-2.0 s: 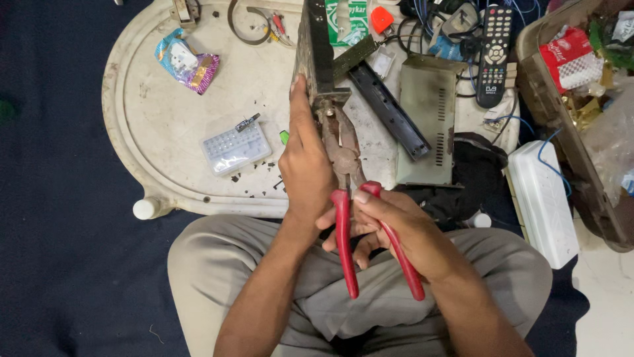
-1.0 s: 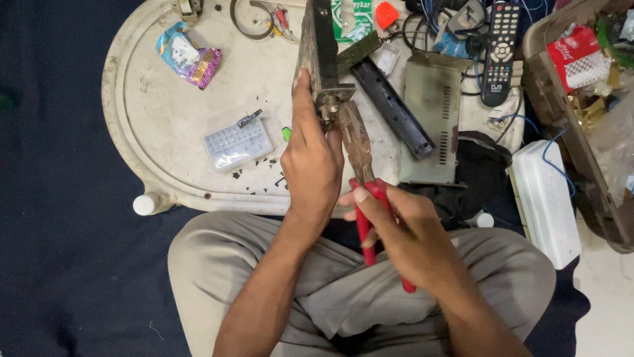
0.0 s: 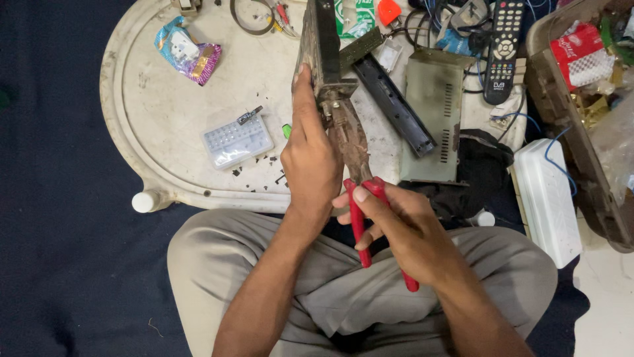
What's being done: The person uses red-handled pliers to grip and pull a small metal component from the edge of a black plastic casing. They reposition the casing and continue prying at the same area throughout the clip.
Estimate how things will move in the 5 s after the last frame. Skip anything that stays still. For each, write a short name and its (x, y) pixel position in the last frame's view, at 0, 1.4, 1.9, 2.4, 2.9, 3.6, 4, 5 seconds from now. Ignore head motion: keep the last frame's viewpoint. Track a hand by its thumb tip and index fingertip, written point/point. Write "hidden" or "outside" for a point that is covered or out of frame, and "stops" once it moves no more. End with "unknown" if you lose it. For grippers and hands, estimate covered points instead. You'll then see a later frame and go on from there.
right hand: (365, 193)/(342, 200) (364, 189)/(328, 201) (366, 190)/(328, 200) (355, 198)/(356, 210) (376, 193)/(343, 204) (386, 182)/(366, 219) (361, 191)/(343, 206) (380, 182)/(332, 198)

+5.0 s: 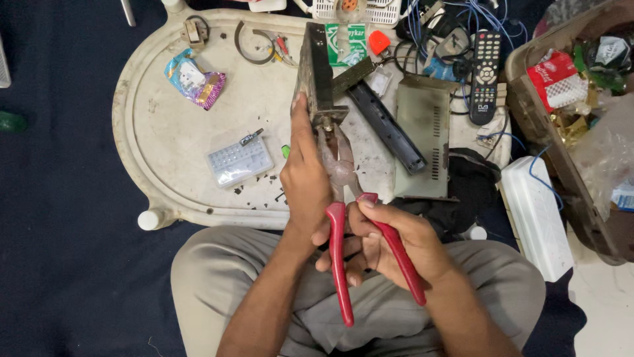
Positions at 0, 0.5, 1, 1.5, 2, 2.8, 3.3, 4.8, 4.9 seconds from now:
right hand: (372, 202)/(328, 217) (358, 206)/(324, 223) (348, 210)/(337, 221) (362, 206)/(327, 217) (350, 206)/(329, 224) (359, 207)/(327, 216) (368, 205)/(352, 238) (368, 204)/(326, 215) (365, 204)/(327, 220)

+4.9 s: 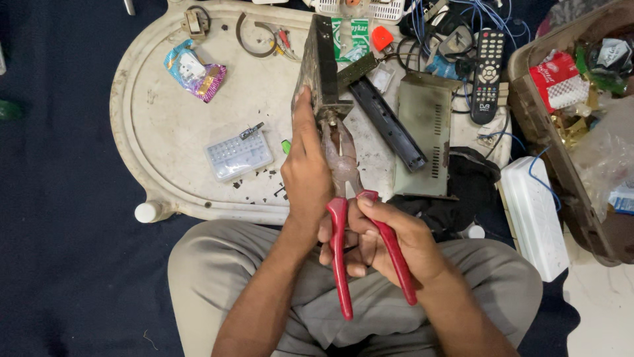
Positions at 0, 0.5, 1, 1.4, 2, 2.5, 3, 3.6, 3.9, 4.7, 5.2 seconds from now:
red-handled pliers: (350, 184) (351, 188) (349, 186) (351, 190) (348, 193) (345, 199) (341, 202) (344, 202) (347, 206) (347, 203) (349, 201)
dark flat electronics casing: (319, 70) (318, 68) (319, 69) (318, 71) (316, 77) (314, 81) (311, 82) (314, 86) stops
left hand: (324, 136)/(301, 92) (321, 135)/(297, 91) (331, 135)/(300, 93) (318, 144)/(300, 97) (333, 138)/(296, 97) (326, 147)/(295, 102) (329, 147)/(290, 109) (330, 147)/(294, 108) (328, 149)/(297, 110) stops
right hand: (369, 199)/(330, 215) (351, 204)/(336, 221) (360, 198)/(326, 214) (349, 203)/(332, 220) (357, 206)/(326, 219) (360, 217)/(326, 225) (362, 219)/(319, 231) (355, 215)/(319, 232) (348, 225)/(337, 238) (357, 218)/(329, 240) (358, 216)/(331, 225)

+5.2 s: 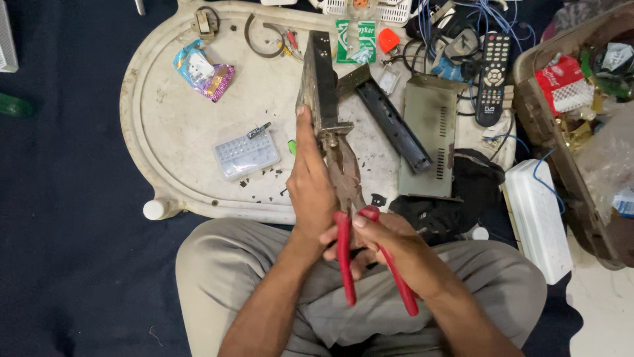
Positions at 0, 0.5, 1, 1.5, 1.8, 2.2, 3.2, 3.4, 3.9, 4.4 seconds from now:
right hand: (363, 218)/(336, 226) (372, 215)/(374, 250) (363, 217)/(336, 242) (370, 212)/(331, 224) (372, 213)/(363, 243) (354, 216)/(335, 234) (357, 215)/(336, 231) (353, 219)/(353, 232) (372, 213)/(337, 229) (372, 214)/(336, 228)

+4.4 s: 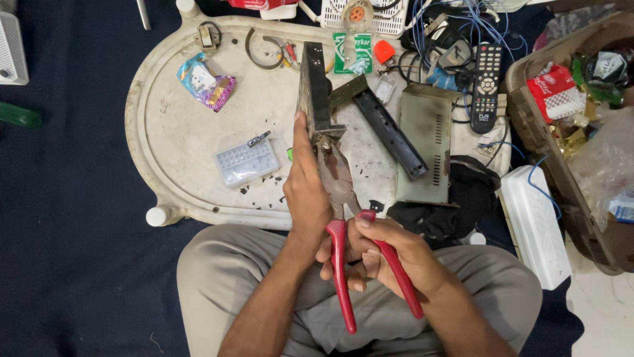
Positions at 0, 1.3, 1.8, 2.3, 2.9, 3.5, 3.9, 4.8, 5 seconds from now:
right hand: (367, 220)/(332, 233) (367, 222)/(332, 234) (364, 221)/(340, 243) (363, 224)/(357, 257) (367, 222)/(362, 257) (355, 224)/(325, 240) (342, 227)/(355, 235) (371, 223)/(339, 240) (367, 219)/(378, 253)

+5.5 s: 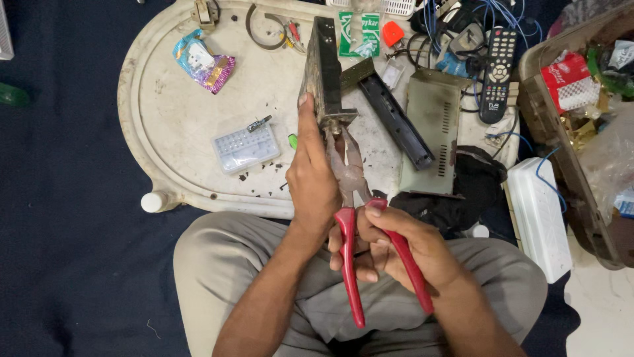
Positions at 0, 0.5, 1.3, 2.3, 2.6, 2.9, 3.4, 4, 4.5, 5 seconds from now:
red-handled pliers: (358, 193) (357, 199) (374, 194) (362, 200) (364, 202) (372, 203) (360, 207) (364, 197) stops
right hand: (378, 210)/(339, 228) (360, 212)/(339, 232) (375, 207)/(349, 223) (371, 215)/(341, 237) (362, 219)/(348, 232) (360, 217)/(375, 225) (366, 222)/(339, 238) (389, 210)/(400, 253) (371, 213)/(343, 235) (356, 215)/(367, 230)

